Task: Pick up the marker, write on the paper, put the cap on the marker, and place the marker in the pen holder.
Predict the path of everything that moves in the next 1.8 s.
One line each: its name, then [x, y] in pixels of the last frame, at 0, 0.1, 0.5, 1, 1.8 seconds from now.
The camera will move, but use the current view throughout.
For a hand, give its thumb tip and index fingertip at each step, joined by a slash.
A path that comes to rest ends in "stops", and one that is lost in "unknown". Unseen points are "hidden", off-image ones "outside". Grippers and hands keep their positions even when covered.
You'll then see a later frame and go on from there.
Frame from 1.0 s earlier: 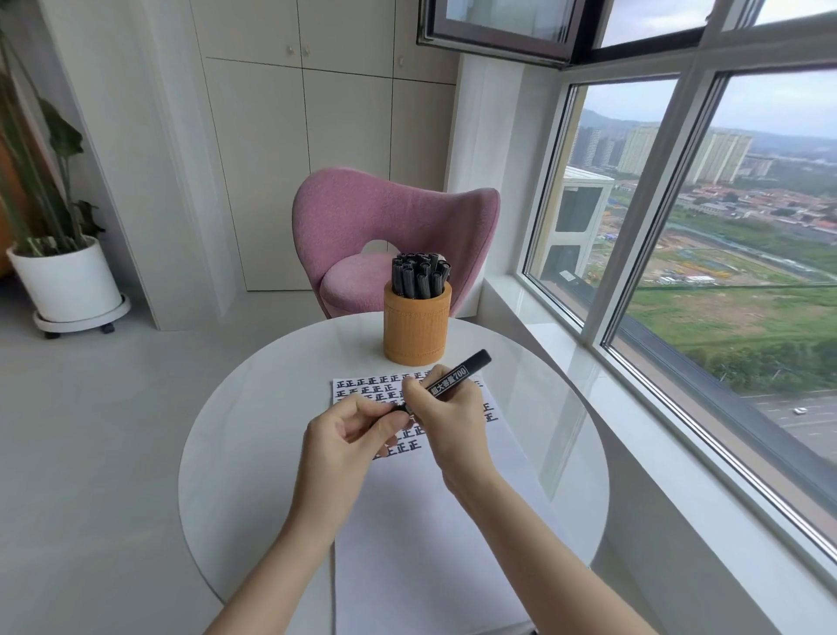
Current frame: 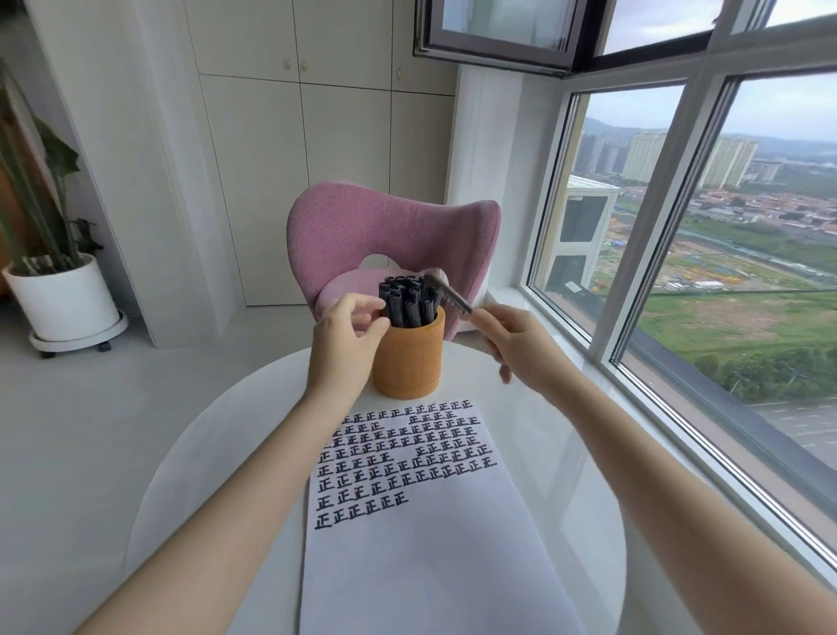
black marker: [456, 301] [455, 311] [464, 299] [455, 281] [431, 292]
left hand: [383, 318]/[382, 305] [389, 312]/[387, 296] [403, 314]/[410, 298] [405, 314]/[414, 296] [406, 313]/[408, 287]
right hand: [472, 313]/[462, 330] [479, 308]/[469, 326] [472, 291]/[467, 301] [442, 280]/[459, 259] [434, 302]/[432, 262]

